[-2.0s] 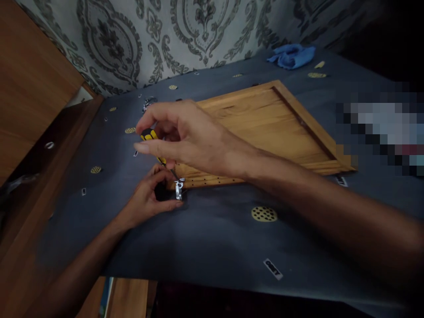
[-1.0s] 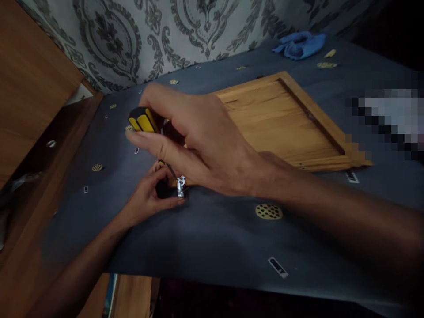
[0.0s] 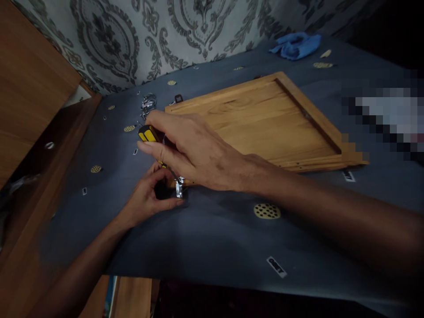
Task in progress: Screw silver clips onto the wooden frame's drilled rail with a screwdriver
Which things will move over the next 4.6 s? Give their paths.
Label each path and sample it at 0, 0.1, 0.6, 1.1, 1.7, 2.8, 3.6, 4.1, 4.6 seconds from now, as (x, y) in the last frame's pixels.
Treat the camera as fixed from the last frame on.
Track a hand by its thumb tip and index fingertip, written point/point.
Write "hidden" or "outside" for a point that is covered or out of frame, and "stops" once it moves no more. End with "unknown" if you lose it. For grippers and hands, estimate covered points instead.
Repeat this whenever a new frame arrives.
yellow and black screwdriver: (156, 148) (157, 148) (152, 157) (156, 155) (170, 117) (167, 144) (161, 148) (158, 151) (168, 125)
left hand: (186, 197)/(173, 189) (186, 197)/(172, 190) (184, 199)/(178, 182) (184, 197)/(177, 181) (185, 199)/(180, 180) (186, 198)/(178, 184) (186, 198)/(176, 185) (187, 197)/(177, 186) (186, 197)/(180, 181)
right hand: (139, 140)/(162, 145) (139, 142)/(165, 145) (132, 162)/(165, 155) (135, 158)/(164, 149) (133, 102)/(179, 105) (145, 140)/(173, 138) (147, 151)/(175, 148) (139, 156)/(176, 153) (146, 121)/(190, 130)

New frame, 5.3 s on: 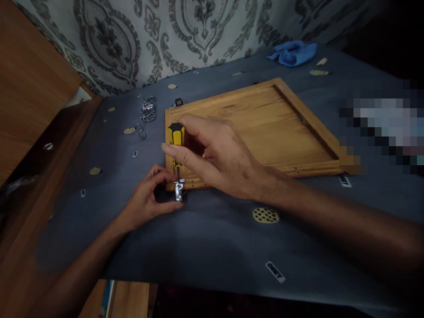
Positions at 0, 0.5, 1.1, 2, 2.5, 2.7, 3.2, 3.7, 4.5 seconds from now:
yellow and black screwdriver: (177, 148) (166, 155) (165, 153) (167, 153) (163, 165) (163, 168) (160, 163) (158, 163) (169, 147)
left hand: (185, 201)/(177, 185) (186, 200)/(175, 189) (186, 201)/(176, 189) (185, 200)/(172, 193) (185, 201)/(180, 181) (184, 200)/(177, 184) (185, 201)/(178, 184) (186, 200)/(179, 182) (185, 201)/(178, 187)
right hand: (163, 145)/(187, 154) (153, 158)/(183, 161) (150, 154)/(181, 155) (150, 155)/(185, 157) (145, 174)/(181, 168) (154, 177)/(176, 171) (153, 173)/(177, 169) (140, 163)/(162, 169) (155, 144)/(182, 153)

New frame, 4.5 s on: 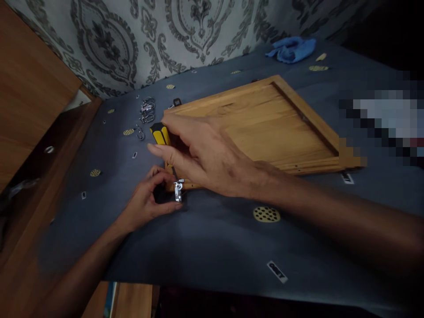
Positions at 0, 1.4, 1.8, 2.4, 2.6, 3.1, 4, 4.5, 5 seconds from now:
yellow and black screwdriver: (165, 148) hidden (154, 163) (154, 159) (156, 158) (159, 118) (162, 153) (163, 157) (160, 157)

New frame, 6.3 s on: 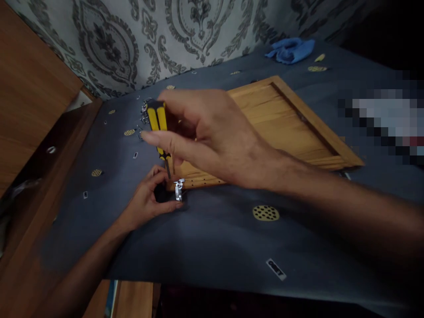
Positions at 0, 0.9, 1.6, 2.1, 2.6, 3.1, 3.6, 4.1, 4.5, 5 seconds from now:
yellow and black screwdriver: (160, 133) (160, 156) (166, 165) (160, 164) (169, 127) (167, 150) (164, 157) (164, 152) (164, 155) (162, 161)
right hand: (142, 138)/(178, 142) (145, 159)/(176, 156) (156, 173)/(172, 175) (146, 173)/(177, 164) (141, 128)/(172, 138) (152, 149)/(177, 153) (147, 159)/(175, 159) (152, 152)/(177, 158) (152, 158)/(177, 157) (158, 165)/(175, 164)

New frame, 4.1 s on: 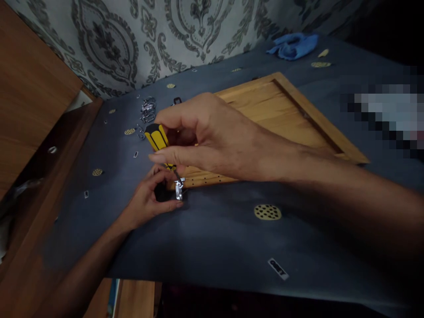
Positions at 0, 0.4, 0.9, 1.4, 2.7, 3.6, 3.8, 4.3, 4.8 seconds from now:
yellow and black screwdriver: (163, 150) (164, 154) (162, 160) (162, 162) (147, 158) (164, 150) (164, 151) (163, 157) (162, 156)
right hand: (151, 150)/(177, 156) (151, 157)/(176, 156) (157, 164)/(175, 163) (158, 168)/(177, 166) (128, 158)/(146, 158) (153, 152)/(173, 152) (153, 152)/(174, 153) (158, 165)/(165, 166) (157, 162)/(185, 158)

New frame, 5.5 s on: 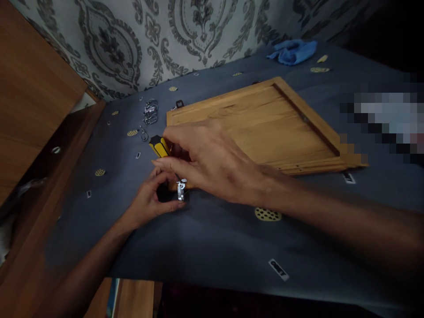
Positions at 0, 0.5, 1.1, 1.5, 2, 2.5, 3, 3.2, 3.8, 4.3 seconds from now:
yellow and black screwdriver: (164, 155) (159, 145) (168, 148) (168, 152) (165, 158) (162, 164) stops
right hand: (156, 158)/(180, 161) (145, 146)/(180, 152) (154, 149)/(188, 150) (158, 155)/(186, 157) (154, 163)/(181, 159) (154, 170)/(168, 165) (154, 171)/(172, 164) (155, 172)/(171, 164) (147, 169)/(172, 167) (148, 167)/(173, 163)

